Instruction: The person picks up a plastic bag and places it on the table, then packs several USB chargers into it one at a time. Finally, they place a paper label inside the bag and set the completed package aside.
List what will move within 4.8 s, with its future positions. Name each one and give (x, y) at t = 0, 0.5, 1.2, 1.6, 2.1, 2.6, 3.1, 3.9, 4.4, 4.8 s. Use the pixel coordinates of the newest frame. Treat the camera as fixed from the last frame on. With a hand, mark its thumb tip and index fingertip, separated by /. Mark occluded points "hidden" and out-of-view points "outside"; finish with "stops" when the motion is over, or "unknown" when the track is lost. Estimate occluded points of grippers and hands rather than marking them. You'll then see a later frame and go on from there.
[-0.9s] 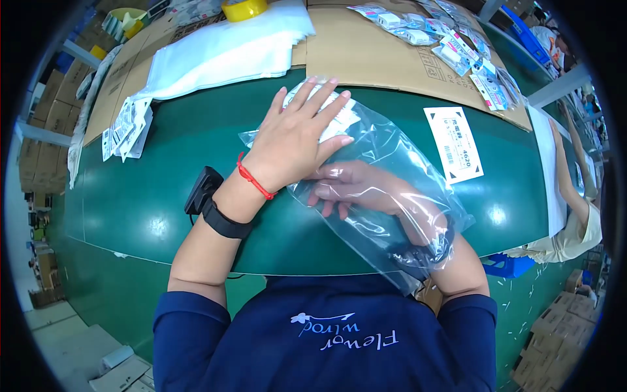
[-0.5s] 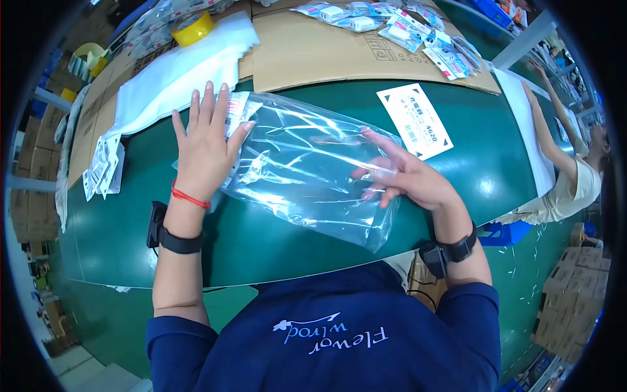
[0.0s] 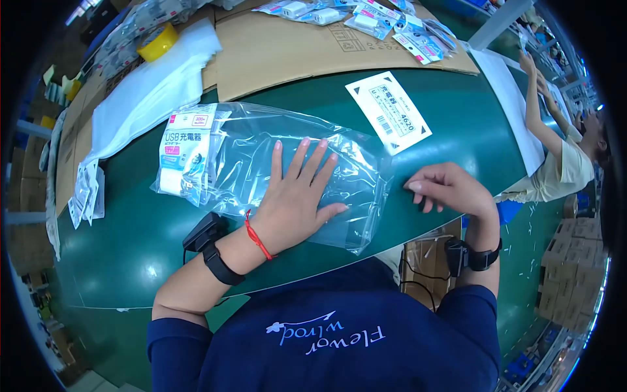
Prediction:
pair of packaged USB chargers: (436, 35) (436, 35) (388, 27) (393, 16) (326, 101) (253, 107) (239, 101) (278, 116) (272, 158) (273, 146)
blue and white packaged USB charger: hidden hidden (363, 42) (356, 47) (356, 47) (356, 47) (330, 44) (288, 109) (275, 129) (275, 118)
blue and white packaged USB charger: (418, 45) (418, 45) (361, 56) (344, 58) stops
left hand: (344, 209)/(340, 159) (360, 215)/(363, 169) (366, 223)/(372, 175) (365, 211)/(367, 169) (347, 178)/(292, 91) (250, 123)/(249, 104) (242, 111)/(257, 101) (286, 129)/(275, 103) (236, 118)/(267, 98) (240, 116)/(265, 92)
right hand: (412, 190)/(403, 185) (419, 30)/(430, 11) (363, 46)/(383, 28) (398, 12)/(403, 14) (351, 79)/(344, 31) (304, 111)/(324, 50) (344, 83)/(331, 69) (322, 121)/(303, 96) (328, 157)/(280, 164) (388, 64)/(367, 39)

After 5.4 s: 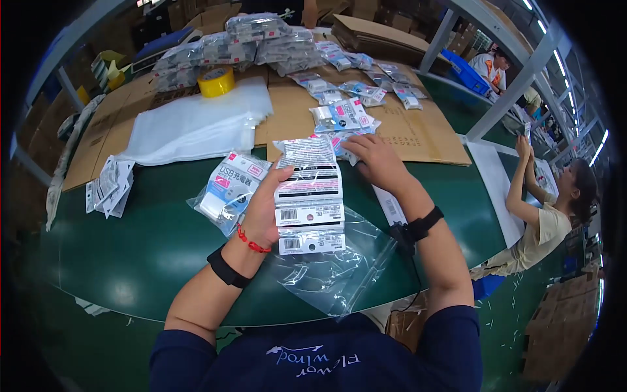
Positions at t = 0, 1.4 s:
pair of packaged USB chargers: (310, 201) (349, 177)
blue and white packaged USB charger: (309, 176) (344, 148)
blue and white packaged USB charger: (345, 146) (351, 256)
left hand: (290, 168)/(308, 157) (326, 195)/(330, 157)
right hand: (363, 165)/(346, 145) (365, 220)/(354, 191)

